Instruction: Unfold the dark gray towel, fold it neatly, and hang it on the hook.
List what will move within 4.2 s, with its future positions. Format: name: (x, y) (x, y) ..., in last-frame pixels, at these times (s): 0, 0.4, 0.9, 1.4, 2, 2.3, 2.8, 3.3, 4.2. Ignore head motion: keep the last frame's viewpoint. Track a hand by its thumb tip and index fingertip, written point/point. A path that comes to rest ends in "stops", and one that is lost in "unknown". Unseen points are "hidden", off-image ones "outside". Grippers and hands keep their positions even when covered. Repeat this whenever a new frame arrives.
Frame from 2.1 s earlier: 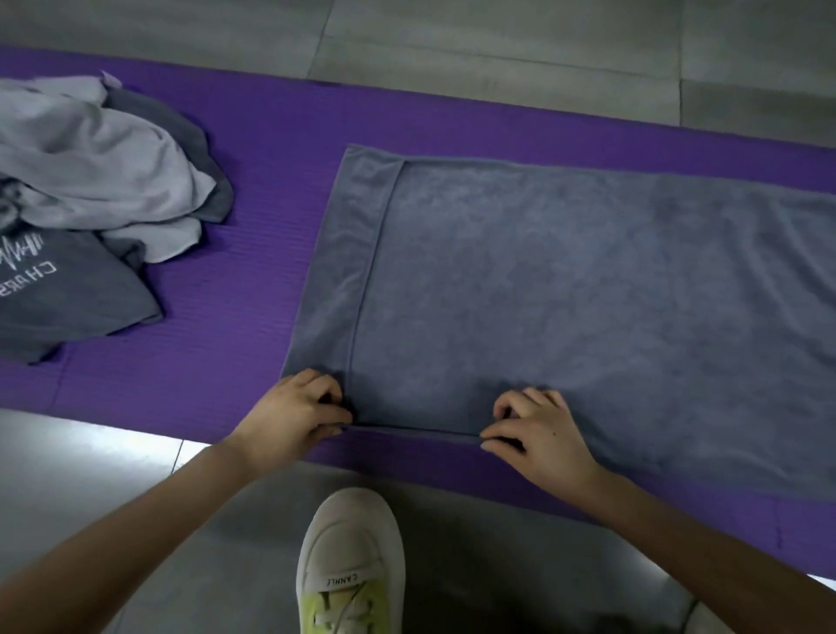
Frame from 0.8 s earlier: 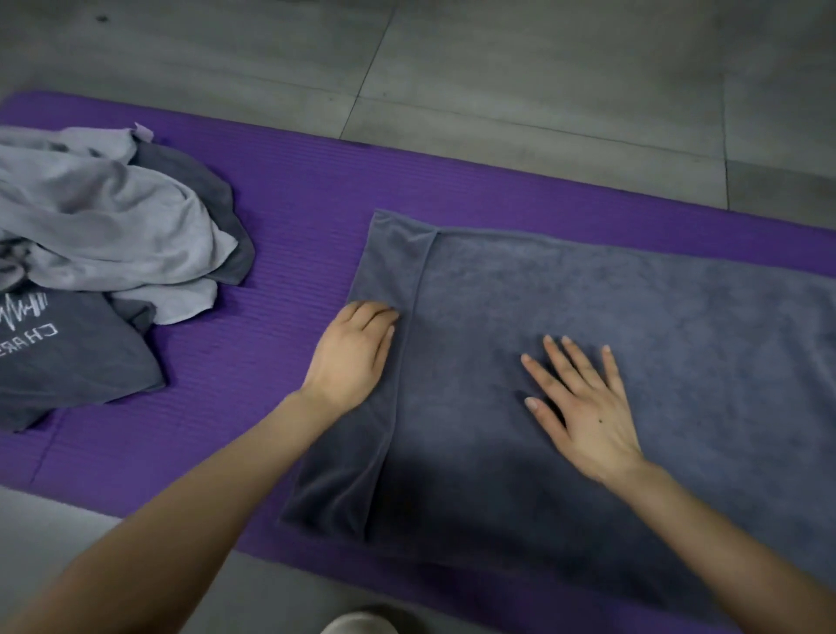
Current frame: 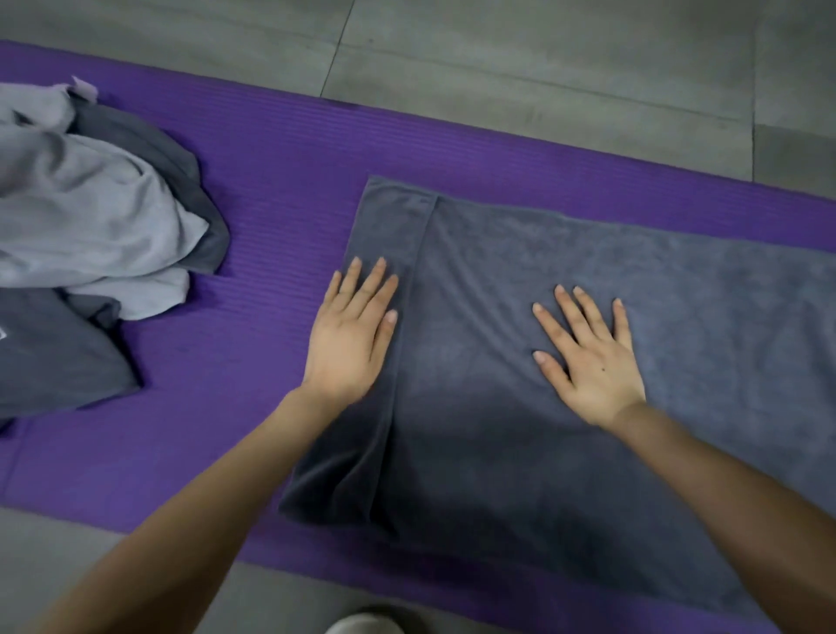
dark gray towel: (653, 399) (650, 403) (679, 421) (680, 415) (680, 415) (680, 409) (606, 382) (566, 390) (571, 387)
left hand: (390, 310)/(390, 283) (328, 526)/(332, 510) (352, 510)/(370, 474) (524, 466)/(526, 450) outside outside outside outside outside
right hand: (537, 346)/(539, 307) (498, 393)/(501, 349) (462, 536)/(445, 484) (732, 510)/(719, 465) outside outside outside outside outside

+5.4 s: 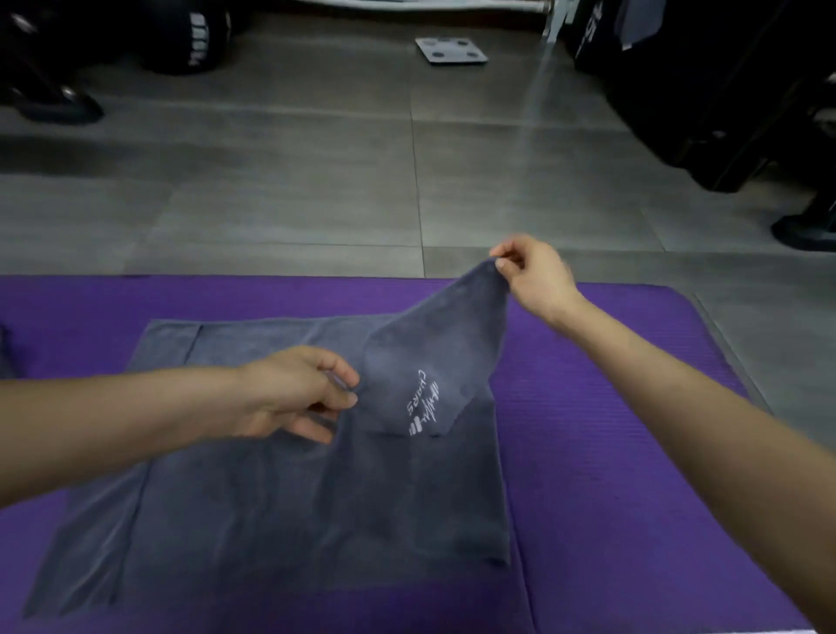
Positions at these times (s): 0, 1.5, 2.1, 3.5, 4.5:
dark gray towel: (327, 451) (339, 443) (345, 438) (301, 459) (266, 437)
left hand: (354, 403)/(358, 386) (48, 539)/(41, 524) (54, 553)/(45, 542) (261, 360)/(266, 334) (109, 468)/(133, 476)
right hand: (499, 261)/(488, 255) (174, 318)/(176, 303) (247, 376)/(245, 341) (381, 451)/(396, 425) (172, 486)/(186, 449)

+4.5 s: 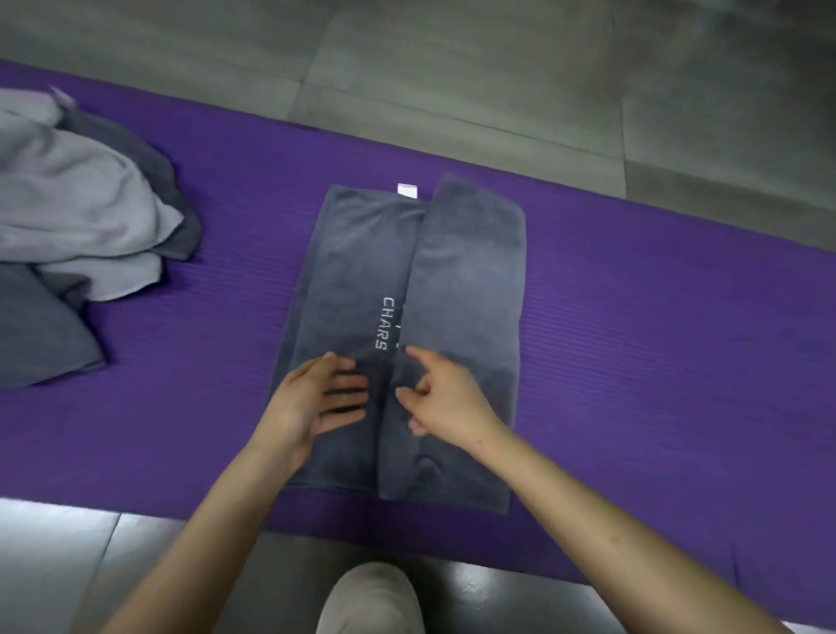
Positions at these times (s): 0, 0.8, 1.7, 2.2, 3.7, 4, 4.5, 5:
dark gray towel: (408, 340) (404, 345) (368, 346) (380, 338) (480, 351) (499, 385) (497, 359) (489, 355)
left hand: (336, 352)/(358, 365) (396, 374)/(381, 358) (287, 386)/(278, 376) (284, 394)/(264, 374) (410, 453)/(413, 432) (368, 404)/(373, 401) (395, 284)/(392, 288) (370, 287)/(367, 277)
right hand: (399, 385)/(400, 347) (418, 211)/(435, 214) (343, 184)/(344, 184) (478, 239)/(507, 237) (625, 416)/(617, 399) (668, 472)/(639, 474) (634, 331)/(638, 341) (621, 332)/(618, 342)

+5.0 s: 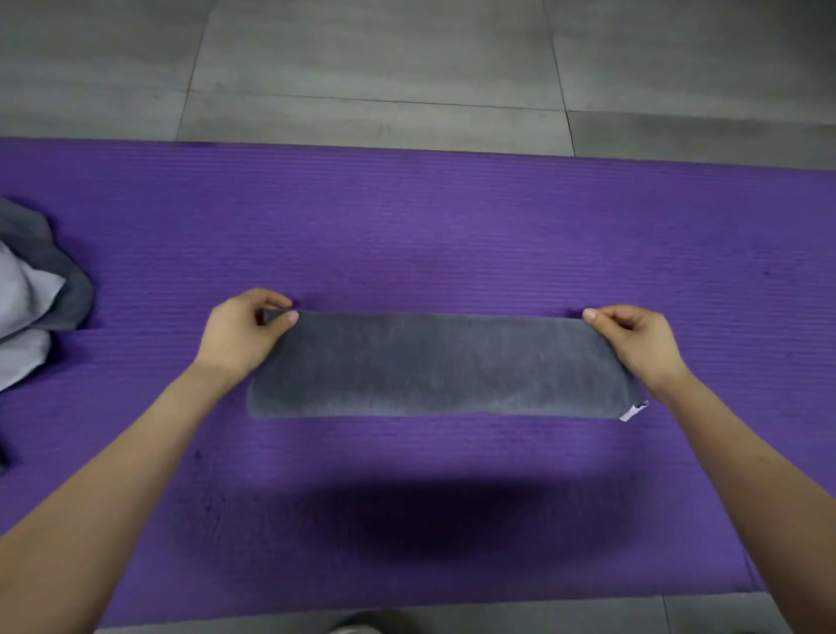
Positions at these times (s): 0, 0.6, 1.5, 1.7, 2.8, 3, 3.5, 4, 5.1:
dark gray towel: (441, 365) (441, 366) (457, 415) (462, 396) (454, 262) (489, 249) outside hidden hidden
left hand: (294, 315)/(290, 304) (434, 421)/(434, 380) (493, 322)/(480, 331) (480, 309)/(474, 310) (425, 264)/(408, 209) (481, 217)/(448, 195) outside unknown
right hand: (583, 310)/(582, 322) (468, 424)/(465, 370) (634, 264)/(611, 290) (579, 315)/(550, 297) (479, 260)/(456, 200) (514, 234)/(501, 190) outside unknown

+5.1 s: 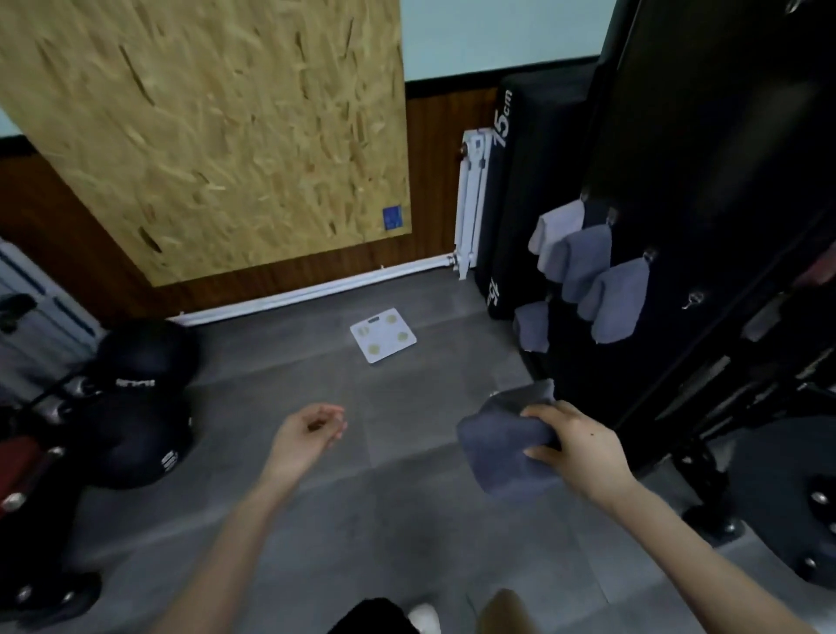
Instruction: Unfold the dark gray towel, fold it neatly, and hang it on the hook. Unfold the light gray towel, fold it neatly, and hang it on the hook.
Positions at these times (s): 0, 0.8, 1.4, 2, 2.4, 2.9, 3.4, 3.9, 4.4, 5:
dark gray towel: (507, 444) (578, 238) (676, 256) (683, 287) (685, 294) (679, 299) (677, 308) (697, 283) (755, 311) hidden
left hand: (337, 420)/(344, 418) (525, 215)/(531, 213) (678, 254)/(693, 249) (677, 286)/(665, 281) (677, 296)/(664, 294) (673, 299)/(670, 307) (667, 312)/(671, 317) (699, 284)/(690, 297) outside outside
right hand: (528, 456)/(522, 421) (595, 259)/(587, 244) (679, 272)/(689, 251) (699, 312)/(698, 294) (707, 323)/(705, 304) (687, 315)/(688, 307) (688, 318)/(686, 309) (721, 322)/(721, 314) (829, 597)/(831, 586) outside

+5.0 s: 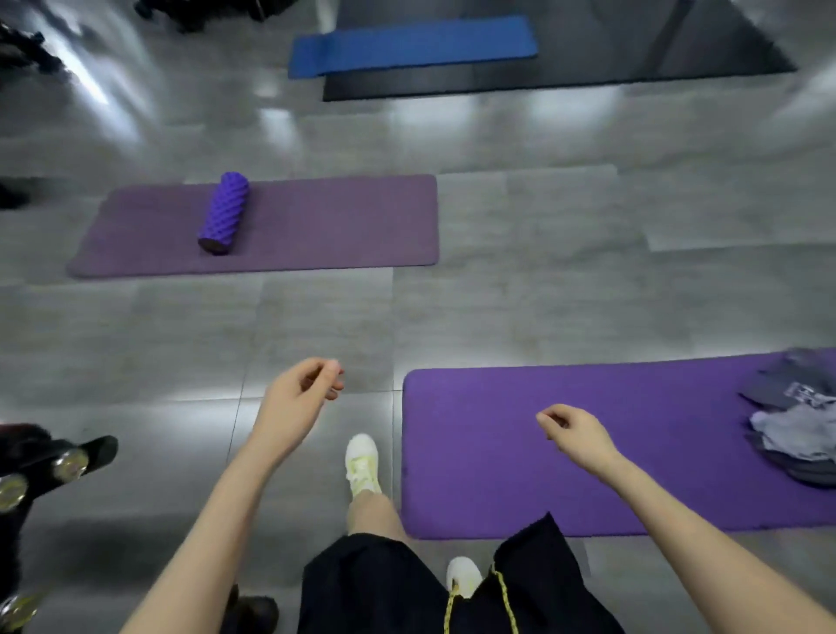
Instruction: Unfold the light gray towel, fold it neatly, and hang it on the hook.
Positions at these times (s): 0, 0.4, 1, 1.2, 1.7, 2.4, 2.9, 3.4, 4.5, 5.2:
light gray towel: (799, 429) (799, 429) (799, 429) (799, 429) (799, 429) (799, 429) (799, 429) (826, 431) (637, 398) (589, 425)
left hand: (332, 364)/(344, 376) (382, 159)/(386, 173) (604, 92)/(600, 102) (685, 61)/(679, 74) outside outside outside (831, 403)/outside (663, 427)/(672, 437) (624, 450)/(621, 449)
right hand: (538, 415)/(540, 429) (534, 307)/(531, 322) (640, 276)/(630, 281) (673, 254)/(663, 259) (732, 250)/(723, 245) (816, 291)/(801, 291) (793, 394)/(785, 396) (769, 416)/(767, 424) (662, 420)/(662, 445) (575, 448)/(564, 464)

